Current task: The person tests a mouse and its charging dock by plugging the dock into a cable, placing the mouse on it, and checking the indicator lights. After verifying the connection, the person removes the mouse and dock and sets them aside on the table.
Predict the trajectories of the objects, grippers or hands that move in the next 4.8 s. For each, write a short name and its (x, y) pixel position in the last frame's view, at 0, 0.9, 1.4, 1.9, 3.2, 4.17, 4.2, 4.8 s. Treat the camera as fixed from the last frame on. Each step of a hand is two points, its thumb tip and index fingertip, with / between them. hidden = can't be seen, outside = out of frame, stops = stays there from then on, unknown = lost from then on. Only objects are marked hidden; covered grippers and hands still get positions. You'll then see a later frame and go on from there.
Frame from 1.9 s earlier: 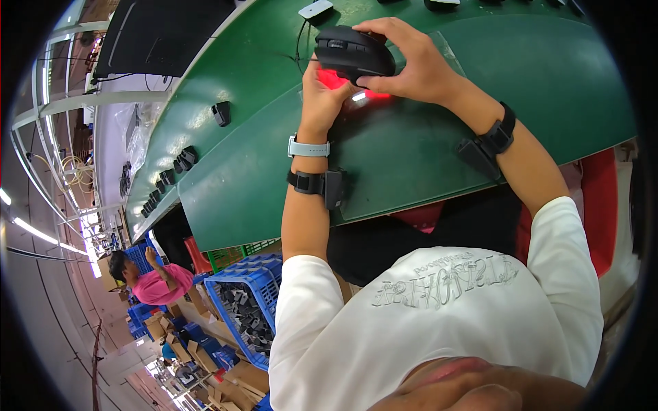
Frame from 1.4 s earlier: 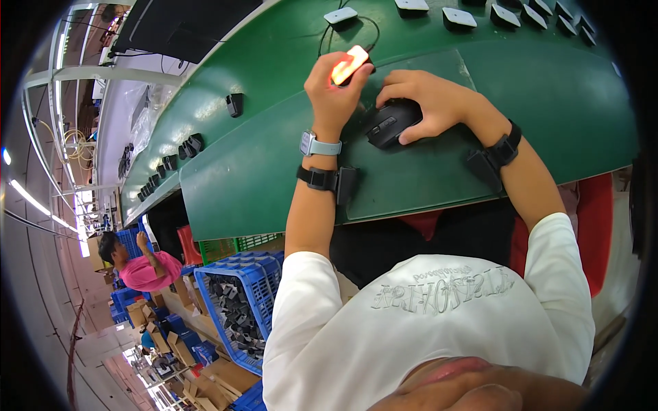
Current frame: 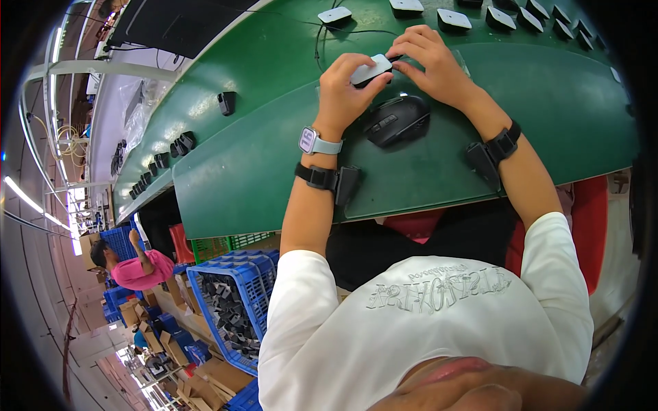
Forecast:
black wireless mouse: (397, 121) (397, 121) (397, 121) (397, 121) (397, 121) (410, 43) (406, 44) (399, 40)
black charging dock with white base: (371, 71) (261, 77) stops
black charging dock with white base: (335, 17) (345, 16) (360, 41) (378, 63) (377, 65) (354, 54) (355, 53) (374, 52)
thin black charging cable: (397, 59) (398, 73) (384, 46) (387, 54) (396, 60) (341, 31) (342, 31) (353, 34)
left hand: (390, 78)/(372, 59) (334, 18)/(316, 0) (357, 51)/(345, 24) (375, 82)/(363, 55) (389, 84)/(380, 50) (351, 51)/(356, 45) (356, 52)/(357, 48) (380, 67)/(361, 37)
right hand: (399, 64)/(396, 55) (399, 94)/(401, 93) (392, 47)/(391, 47) (388, 65)/(390, 67) (396, 65)/(399, 66) (428, 42)/(401, 36) (420, 48)/(399, 32) (399, 59)/(402, 16)

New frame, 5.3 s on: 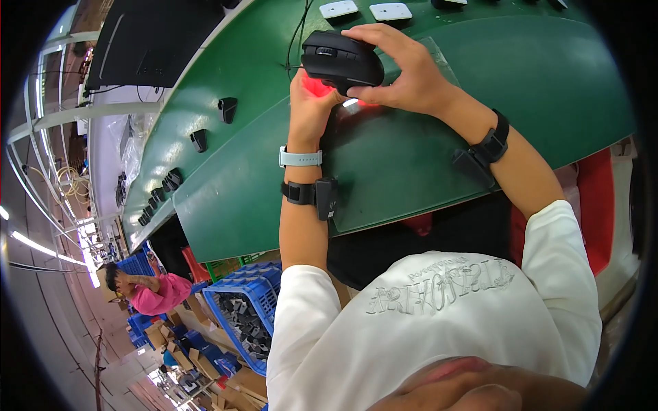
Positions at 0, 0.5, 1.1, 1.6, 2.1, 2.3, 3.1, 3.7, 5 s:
black wireless mouse: (342, 60) (353, 101) (365, 132) stops
black charging dock with white base: (327, 83) (298, 59) (344, 77) (347, 78) (342, 68) (325, 74) (233, 103) (229, 116) (229, 116)
black charging dock with white base: (339, 11) (339, 11) (339, 11) (339, 11) (339, 11) (339, 11) (339, 11) (316, 23) (343, 68)
thin black charging cable: (294, 67) (278, 33) (380, 51) (390, 47) (373, 12) (367, 22) (344, 61) (349, 78) (365, 65)
left hand: (347, 85)/(331, 60) (307, 59)/(292, 46) (370, 78)/(342, 55) (379, 78)/(351, 56) (370, 71)/(342, 51) (323, 72)/(327, 64) (244, 87)/(227, 95) (317, 32)/(303, 12) (357, 92)/(334, 57)
right hand: (357, 88)/(347, 33) (378, 110)/(346, 78) (358, 71)/(347, 62) (370, 63)/(357, 57) (378, 50)/(363, 27) (353, 77)/(351, 60) (347, 78)/(356, 76) (353, 91)/(358, 85) (365, 66)/(371, 71)

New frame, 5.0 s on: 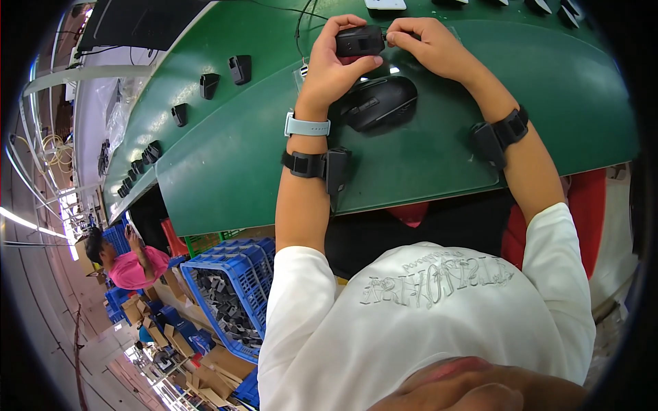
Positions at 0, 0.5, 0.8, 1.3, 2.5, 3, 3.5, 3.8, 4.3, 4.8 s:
black wireless mouse: (379, 104) (379, 104) (379, 104) (399, 10) (378, 22) (391, 95) stops
black charging dock with white base: (359, 41) (363, 40) (320, 30) (327, 28) (364, 40) (353, 21) (387, 35) (387, 37) (387, 35) (378, 31)
thin black charging cable: (389, 38) (396, 31) (305, 13) (301, 13) (317, 28) (380, 7) (422, 26) (422, 29) (422, 29) (409, 33)
left hand: (379, 62)/(360, 24) (359, 30)/(369, 22) (316, 22)/(330, 13) (329, 29)/(337, 32) (369, 50)/(355, 21) (371, 35)/(344, 7) (394, 51)/(384, 21) (394, 53)/(385, 23) (392, 50)/(384, 22) (384, 46)/(378, 20)
right hand: (390, 39)/(393, 45) (398, 34)/(397, 35) (402, 89)/(375, 38) (418, 17)/outside (390, 49)/outside (404, 87)/(387, 59) (391, 40)/(383, 34) (393, 41)/(382, 34) (393, 38)/(382, 33) (400, 39)/(394, 16)

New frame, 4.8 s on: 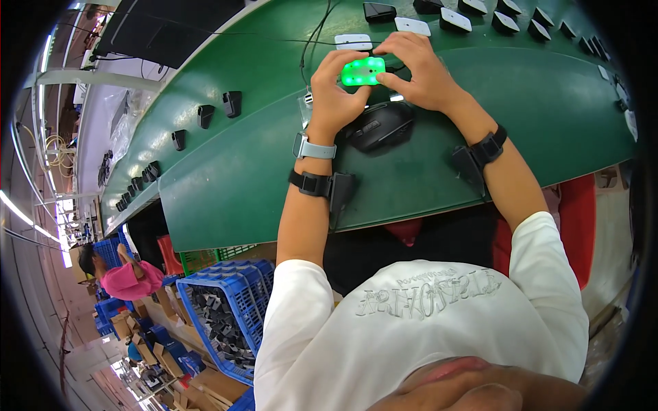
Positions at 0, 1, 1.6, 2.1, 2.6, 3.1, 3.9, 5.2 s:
black wireless mouse: (379, 127) (379, 127) (379, 127) (379, 127) (379, 127) (379, 127) (379, 127) (389, 54)
black charging dock with white base: (363, 72) (313, 103) (246, 89) (244, 94) stops
black charging dock with white base: (353, 42) (353, 42) (353, 42) (336, 40) (361, 69) (361, 64) (360, 69) (319, 77)
thin black charging cable: (395, 68) (388, 65) (371, 57) (370, 49) (371, 71) (373, 69) (374, 71) (295, 59)
left hand: (372, 81)/(367, 57) (379, 97)/(360, 59) (260, 78)/(243, 77) (332, 40)/(319, 34) (333, 46)/(342, 62) (319, 45)/(334, 60) (339, 51)/(330, 62) (309, 54)/(315, 53)
right hand: (386, 74)/(382, 52) (385, 70)/(385, 67) (379, 59)/(379, 60) (378, 54)/(381, 55) (374, 77)/(377, 71) (376, 73)/(380, 68) (377, 76)/(383, 74) (410, 55)/(379, 37)

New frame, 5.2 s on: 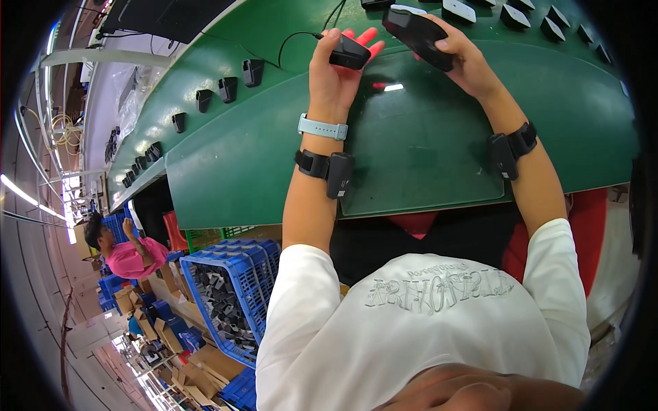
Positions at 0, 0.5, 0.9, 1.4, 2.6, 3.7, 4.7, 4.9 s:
black wireless mouse: (418, 38) (425, 26) (409, 28) (398, 37) (405, 104) stops
black charging dock with white base: (350, 52) (383, 42) (381, 43) (369, 59) (379, 48) (381, 52) (265, 56) (265, 56)
black charging dock with white base: (376, 3) (376, 3) (376, 3) (376, 3) (376, 3) (376, 3) (354, 8) outside
thin black charging cable: (317, 35) (360, 18) (359, 20) (340, 39) (403, 26) (408, 44) (401, 38) (403, 31)
left hand: (333, 31)/(339, 31) (384, 41)/(372, 12) (396, 57)/(369, 24) (386, 67)/(374, 42) (396, 53)/(378, 36) (401, 65)/(384, 43) (345, 13)/outside outside
right hand: (442, 42)/(408, 20) (434, 35)/outside (422, 47)/(417, 2) (405, 71)/(417, 10) (411, 50)/(414, 38) (411, 50)/(406, 38) (405, 43)/(402, 46) (407, 38)/(408, 43)

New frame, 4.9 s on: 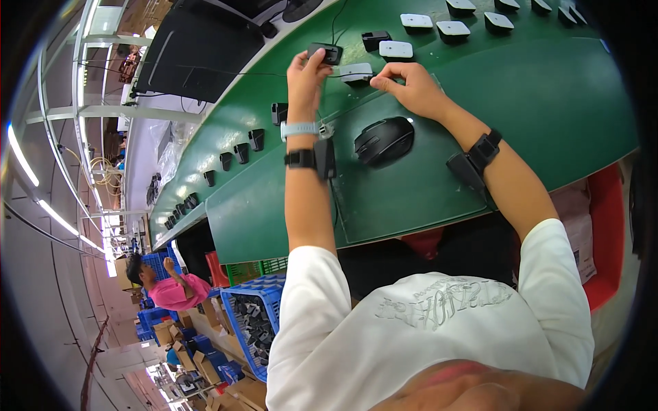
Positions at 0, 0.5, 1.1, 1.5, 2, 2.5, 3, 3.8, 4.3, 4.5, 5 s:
black wireless mouse: (385, 142) (385, 142) (385, 142) (380, 139) (374, 74) (362, 86) (361, 92) (385, 142) stops
black charging dock with white base: (326, 54) (348, 101) (356, 98) (318, 97) (350, 97) (354, 107) (351, 113) (344, 98) (355, 105) stops
thin black charging cable: (371, 78) (370, 95) (377, 91) (311, 75) (332, 77) (329, 93) (326, 98) (363, 76) (382, 64) (383, 64) (377, 87)
left hand: (323, 55)/(322, 53) (339, 101)/(344, 85) (346, 91)/(357, 84) (307, 95)/(320, 86) (359, 101)/(345, 95) (369, 111)/(357, 89) (367, 112)/(357, 93) (363, 99)/(346, 90) (375, 108)/(352, 92) stops
right hand: (374, 84)/(379, 87) (376, 95)/(380, 95) (381, 90)/(380, 85) (401, 144)/(365, 119) (378, 84)/(373, 52) (373, 108)/(367, 66) (369, 114)/(362, 72) (383, 125)/(369, 103) (383, 116)/(366, 99) (382, 117)/(366, 99) (383, 106)/(370, 86)

